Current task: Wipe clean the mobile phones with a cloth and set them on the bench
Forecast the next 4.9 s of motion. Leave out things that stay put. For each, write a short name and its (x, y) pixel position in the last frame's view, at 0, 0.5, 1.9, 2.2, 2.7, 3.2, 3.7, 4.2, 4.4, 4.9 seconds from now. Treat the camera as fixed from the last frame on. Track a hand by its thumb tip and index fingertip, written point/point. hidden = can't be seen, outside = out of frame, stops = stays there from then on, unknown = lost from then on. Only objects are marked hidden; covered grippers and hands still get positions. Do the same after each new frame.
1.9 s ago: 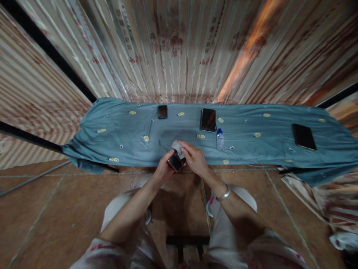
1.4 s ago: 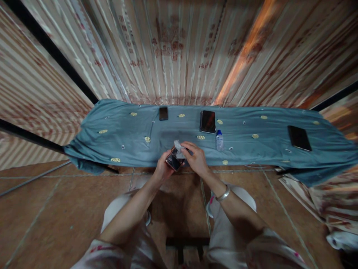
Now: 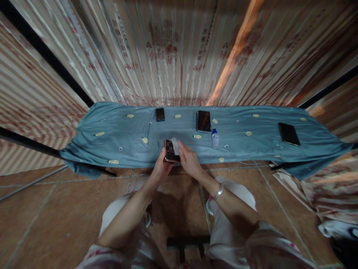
checkered folding phone: (171, 151) (173, 157) (175, 157) (168, 149) (165, 147) (166, 149) (162, 147) (157, 153) (155, 157) (170, 182)
small light grey cloth: (175, 146) (170, 145) (174, 147) (173, 146) (172, 150) (173, 155) (172, 156) (163, 159) (162, 164) (177, 184)
left hand: (165, 148)/(174, 145) (172, 151)/(177, 148) (171, 149)/(177, 147) (168, 146)/(170, 143) (165, 144)/(166, 144) (166, 146)/(167, 146) (161, 144)/(161, 144) (163, 155)/(155, 150) (163, 162)/(154, 154) (177, 188)/(163, 163)
right hand: (179, 150)/(175, 141) (175, 154)/(170, 142) (179, 149)/(174, 141) (177, 153)/(170, 144) (176, 156)/(168, 149) (176, 155)/(169, 152) (176, 156)/(169, 153) (166, 161)/(160, 155) (164, 166)/(159, 159) (178, 179)/(168, 174)

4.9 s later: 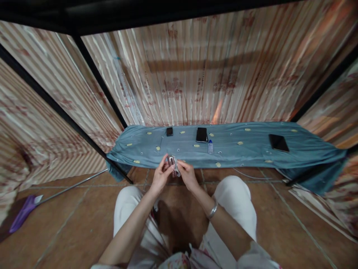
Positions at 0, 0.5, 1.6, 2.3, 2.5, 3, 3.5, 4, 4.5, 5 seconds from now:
checkered folding phone: (172, 165) (174, 174) (175, 174) (172, 179) (172, 177) (175, 188) (167, 180) (169, 177) (167, 177) (165, 183)
small light grey cloth: (176, 167) (180, 169) (181, 168) (178, 173) (180, 177) (177, 179) (172, 184) (173, 181) (169, 179) (170, 187)
left hand: (175, 166)/(169, 155) (181, 181)/(176, 163) (179, 181)/(174, 162) (179, 186)/(174, 166) (179, 184)/(172, 166) (175, 186)/(177, 181) (167, 179)/(168, 173) (170, 181)/(167, 169) (167, 181)/(166, 171) (161, 179)/(165, 174)
right hand: (176, 162)/(171, 161) (179, 168)/(176, 162) (181, 164)/(175, 169) (178, 173)/(174, 169) (181, 180)/(178, 170) (178, 177)/(172, 169) (178, 192)/(171, 179) (175, 186)/(170, 176) (170, 181)/(165, 174) (170, 194)/(165, 181)

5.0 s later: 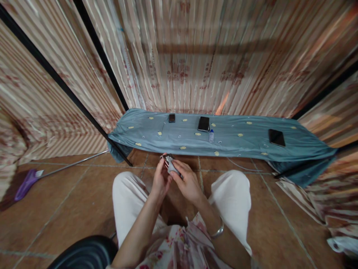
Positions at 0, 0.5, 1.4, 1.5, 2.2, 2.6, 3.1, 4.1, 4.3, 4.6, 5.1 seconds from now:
checkered folding phone: (167, 162) (166, 166) (171, 167) (170, 167) (165, 164) (166, 164) (166, 167) (176, 171) (171, 169) (171, 167) (177, 170)
small light grey cloth: (172, 165) (170, 163) (174, 158) (173, 158) (173, 166) (166, 168) (169, 166) (181, 162) (179, 166) (178, 171) (184, 164)
left hand: (164, 158)/(167, 155) (161, 160)/(170, 157) (161, 160)/(171, 157) (160, 159)/(170, 156) (159, 159)/(165, 158) (161, 161)/(167, 161) (160, 162)/(166, 160) (169, 164)/(177, 161) (166, 163)/(173, 158) (166, 161)/(176, 156) (170, 162)/(179, 158)
right hand: (172, 172)/(168, 160) (175, 170)/(170, 159) (178, 161)/(175, 151) (177, 162)/(174, 152) (179, 173)/(173, 161) (174, 173)/(166, 165) (175, 172)/(169, 161) (187, 168)/(187, 157) (184, 174)/(184, 161) (183, 182)/(184, 166) (189, 172)/(188, 160)

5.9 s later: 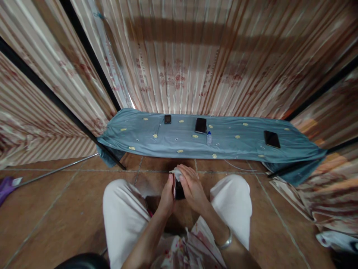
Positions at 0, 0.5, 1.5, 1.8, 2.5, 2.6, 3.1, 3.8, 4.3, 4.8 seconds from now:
checkered folding phone: (178, 188) (178, 186) (171, 185) (172, 188) (168, 184) (164, 182) (167, 173) (172, 171) (172, 170) (175, 173)
small light grey cloth: (176, 174) (179, 174) (169, 175) (174, 175) (174, 180) (173, 185) (175, 177) (175, 174) (174, 175) (182, 172)
left hand: (172, 172)/(181, 170) (167, 172)/(172, 166) (165, 170)/(170, 166) (166, 175)/(165, 166) (158, 174)/(166, 171) (155, 174)/(163, 171) (160, 167)/(167, 164) (170, 163)/(172, 164) (171, 165)/(173, 166) (172, 168)/(175, 169)
right hand: (182, 175)/(175, 166) (184, 174)/(177, 168) (175, 181)/(165, 170) (179, 178)/(171, 170) (181, 188)/(174, 176) (181, 191)/(173, 178) (179, 184)/(174, 176) (179, 181)/(176, 173) (179, 182)/(175, 172) (187, 180)/(183, 169)

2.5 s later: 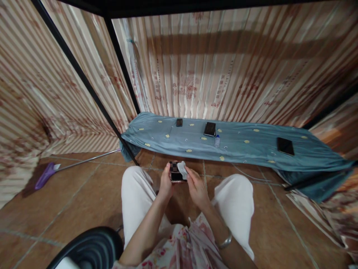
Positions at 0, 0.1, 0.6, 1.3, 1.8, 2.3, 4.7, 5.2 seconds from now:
checkered folding phone: (177, 173) (174, 171) (176, 164) (181, 164) (180, 163) (184, 166) (178, 163) (183, 167)
small light grey cloth: (182, 170) (181, 173) (183, 167) (183, 165) (183, 165) (189, 164) (183, 165) (183, 159)
left hand: (169, 163)/(176, 162) (167, 163)/(173, 161) (171, 159)/(177, 157) (179, 157)/(181, 158) (180, 159)/(182, 159) (181, 161)/(184, 162) (175, 162)/(181, 159) (182, 166)/(185, 160)
right hand: (188, 176)/(182, 166) (188, 179)/(181, 168) (186, 174)/(183, 167) (186, 171)/(184, 164) (186, 172)/(184, 163) (193, 171)/(191, 161) (181, 180)/(184, 163) (183, 171)/(184, 156)

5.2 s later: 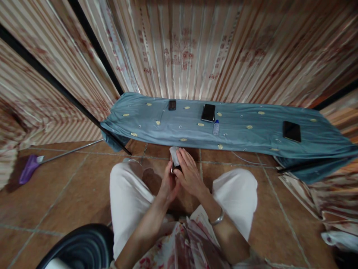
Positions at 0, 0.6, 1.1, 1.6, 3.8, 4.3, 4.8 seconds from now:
checkered folding phone: (174, 164) (173, 164) (174, 160) (176, 163) (171, 154) (163, 163) (166, 165)
small light grey cloth: (175, 155) (173, 157) (179, 159) (176, 159) (168, 161) (163, 157) (164, 158)
left hand: (173, 164)/(177, 156) (174, 184)/(169, 165) (169, 159)/(177, 155) (176, 168)/(175, 157) (161, 189)/(155, 166) (157, 164)/(167, 155) (163, 164)/(168, 155)
right hand: (174, 170)/(176, 152) (170, 174)/(171, 155) (177, 176)/(179, 157) (170, 177)/(172, 157) (164, 181)/(166, 160) (163, 168)/(163, 150) (163, 170)/(161, 153)

